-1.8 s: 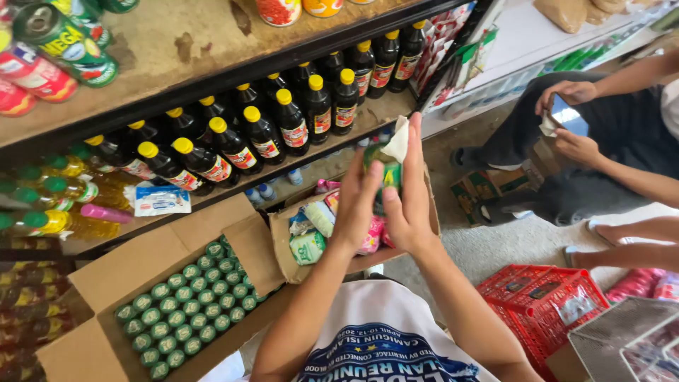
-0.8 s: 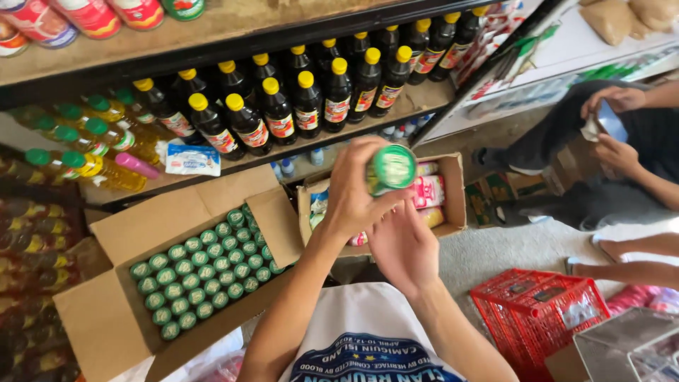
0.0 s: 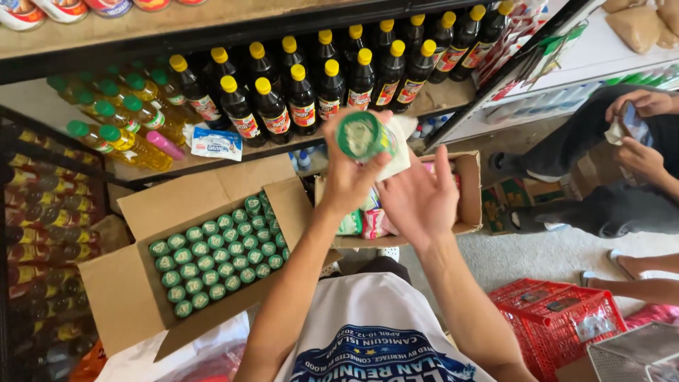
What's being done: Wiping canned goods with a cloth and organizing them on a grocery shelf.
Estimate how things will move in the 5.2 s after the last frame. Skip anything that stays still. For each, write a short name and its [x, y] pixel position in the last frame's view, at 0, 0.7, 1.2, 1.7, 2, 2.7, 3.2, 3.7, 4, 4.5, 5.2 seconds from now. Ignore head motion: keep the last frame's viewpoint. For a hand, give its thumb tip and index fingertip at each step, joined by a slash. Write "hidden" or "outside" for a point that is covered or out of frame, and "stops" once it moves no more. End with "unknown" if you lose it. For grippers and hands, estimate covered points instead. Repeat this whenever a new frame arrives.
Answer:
green Mega sardine can: [366, 138] [409, 129] [387, 140] [370, 136] [388, 145] [387, 123] [409, 123] [378, 31] outside outside outside
white wiping cloth: [397, 146] [413, 157] [397, 144] [399, 158] [425, 122] [404, 120] [435, 121] [383, 46] [356, 6] outside [334, 175]
left hand: [393, 157]/[360, 113] [428, 154]/[402, 99] [369, 121]/[371, 118] [403, 153]/[361, 113] [421, 160]/[379, 121] [407, 140]/[383, 100] [426, 122]/[389, 102] [420, 48]/outside [337, 25]/outside [308, 99]/[265, 75] [304, 198]/[291, 191]
right hand: [446, 143]/[389, 127] [437, 144]/[400, 127] [386, 177]/[392, 127] [387, 189]/[387, 165] [438, 139]/[428, 127] [427, 137]/[404, 126] [460, 119]/[431, 123] [360, 79]/[363, 37] outside outside [342, 178]/[329, 157]

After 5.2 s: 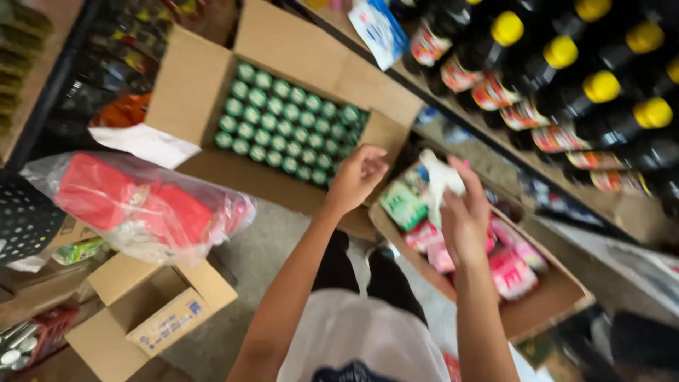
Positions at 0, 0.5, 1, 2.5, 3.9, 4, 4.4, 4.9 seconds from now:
green Mega sardine can: hidden hidden [390, 126] [674, 293] outside [673, 326] outside [677, 331]
white wiping cloth: [439, 183] [449, 164] [459, 145] outside [672, 309] outside outside outside
left hand: [388, 169]/[384, 152] [346, 147]/[343, 129] [403, 134]/[380, 111] outside outside outside outside/[678, 223] outside
right hand: [443, 193]/[454, 162] [412, 197]/[418, 189] [463, 159]/[471, 147] [547, 363]/[658, 328] [562, 356]/[643, 311] [635, 370]/outside [616, 358]/outside [645, 377]/outside

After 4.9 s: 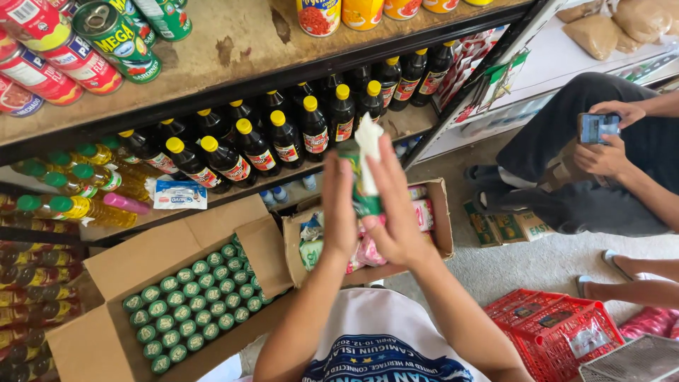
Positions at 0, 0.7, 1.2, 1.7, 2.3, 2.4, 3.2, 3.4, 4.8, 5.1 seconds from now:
green Mega sardine can: [361, 186] [347, 174] [346, 178] [333, 153] [335, 191] [328, 199] [332, 194] [294, 172] [321, 177] [324, 172]
white wiping cloth: [368, 146] [367, 172] [358, 175] [343, 180] [321, 152] [316, 157] [313, 156] [307, 204] [339, 189] [338, 182]
left hand: [347, 158]/[348, 140] [343, 157]/[345, 135] [333, 160]/[337, 146] [321, 140]/[325, 133] [318, 161]/[334, 149] [318, 170]/[327, 156] [313, 169]/[324, 141] [268, 163]/[289, 141] [311, 161]/[301, 142] [317, 158]/[305, 145]
right hand: [364, 221]/[366, 158] [354, 248]/[364, 190] [352, 250]/[357, 188] [339, 249]/[342, 190] [336, 216]/[324, 161] [325, 231]/[320, 174] [329, 225]/[315, 167] [318, 264]/[307, 216] [340, 253]/[336, 190] [344, 250]/[338, 185]

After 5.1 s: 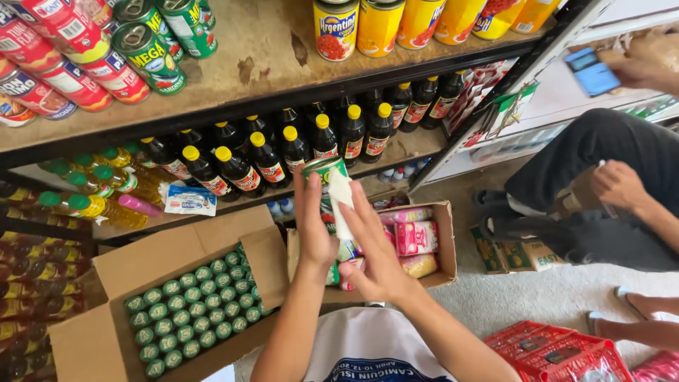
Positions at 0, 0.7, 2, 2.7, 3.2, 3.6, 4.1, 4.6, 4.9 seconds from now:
green Mega sardine can: [329, 189] [334, 191] [314, 196] [296, 212] [287, 207] [308, 216] [280, 182] [298, 192] [310, 175]
white wiping cloth: [342, 199] [350, 199] [325, 191] [287, 182] [287, 184] [297, 176] [290, 211] [316, 190] [337, 188]
left hand: [323, 175]/[312, 162] [316, 179]/[340, 161] [314, 183]/[307, 171] [272, 189]/[282, 172] [286, 193]/[273, 173] [284, 196]/[299, 169] [264, 178]/[264, 167] [290, 180]/[287, 166] [297, 165]/[298, 157]
right hand: [343, 267]/[342, 203] [343, 274]/[348, 207] [326, 258]/[323, 197] [299, 256]/[290, 190] [298, 266]/[289, 196] [306, 258]/[298, 187] [301, 285]/[290, 221] [326, 257]/[318, 197] [332, 264]/[338, 200]

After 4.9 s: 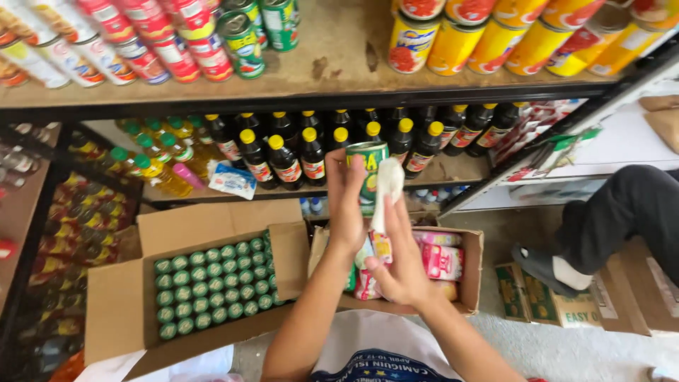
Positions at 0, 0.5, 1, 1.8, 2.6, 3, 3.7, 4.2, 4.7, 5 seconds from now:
green Mega sardine can: [367, 172] [387, 194] [399, 196] [371, 196] [375, 195] [376, 195] [377, 195] [381, 194] [386, 197] [368, 197]
white wiping cloth: [388, 189] [401, 175] [416, 163] [392, 189] [390, 186] [391, 185] [392, 186] [398, 187] [405, 192] [378, 190]
left hand: [359, 159]/[358, 153] [377, 170]/[377, 158] [379, 172]/[402, 194] [392, 184]/[375, 171] [392, 180]/[374, 170] [393, 180]/[374, 170] [394, 180]/[376, 170] [400, 177]/[380, 174] [409, 183]/[387, 177] [357, 166]/[357, 160]
right hand: [368, 260]/[387, 201] [390, 240]/[403, 183] [399, 228]/[415, 172] outside outside outside outside outside [608, 158]/[617, 136] [371, 229]/[374, 176]

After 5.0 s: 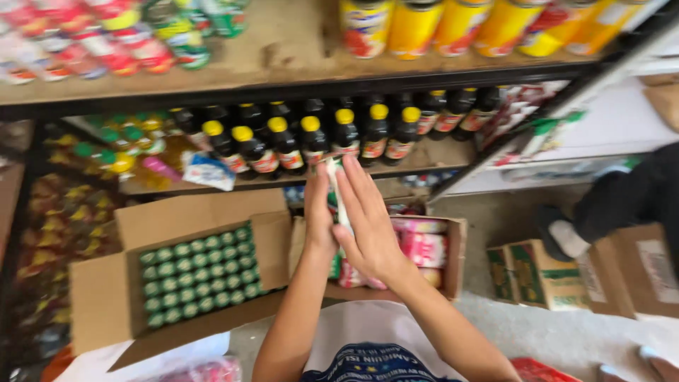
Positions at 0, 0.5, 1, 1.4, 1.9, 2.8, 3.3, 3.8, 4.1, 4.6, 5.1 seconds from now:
green Mega sardine can: [333, 196] [226, 202] [205, 212] [198, 225] [179, 216] [168, 213] [165, 221] [164, 222] [191, 223] [183, 223] [190, 225]
white wiping cloth: [338, 191] [219, 199] [210, 162] [208, 188] [159, 232] [165, 227] [141, 232] [146, 242] [144, 243] [166, 237] [168, 234]
left hand: [322, 164]/[325, 156] [230, 186]/[244, 176] [193, 199]/[203, 180] [211, 229]/[208, 197] [204, 216]/[159, 196] [195, 214]/[156, 195] [197, 214]/[160, 199] [191, 223]/[159, 200] [214, 222]/[183, 203] [209, 230]/[176, 204] [218, 228]/[183, 207]
right hand: [332, 233]/[334, 176] [217, 241]/[226, 176] [212, 196]/[222, 149] [208, 227]/[212, 185] [168, 248]/[152, 217] [175, 247]/[158, 221] [164, 262]/[140, 233] [162, 269]/[151, 239] [162, 267]/[145, 239] [184, 263]/[161, 238] [187, 259]/[164, 236]

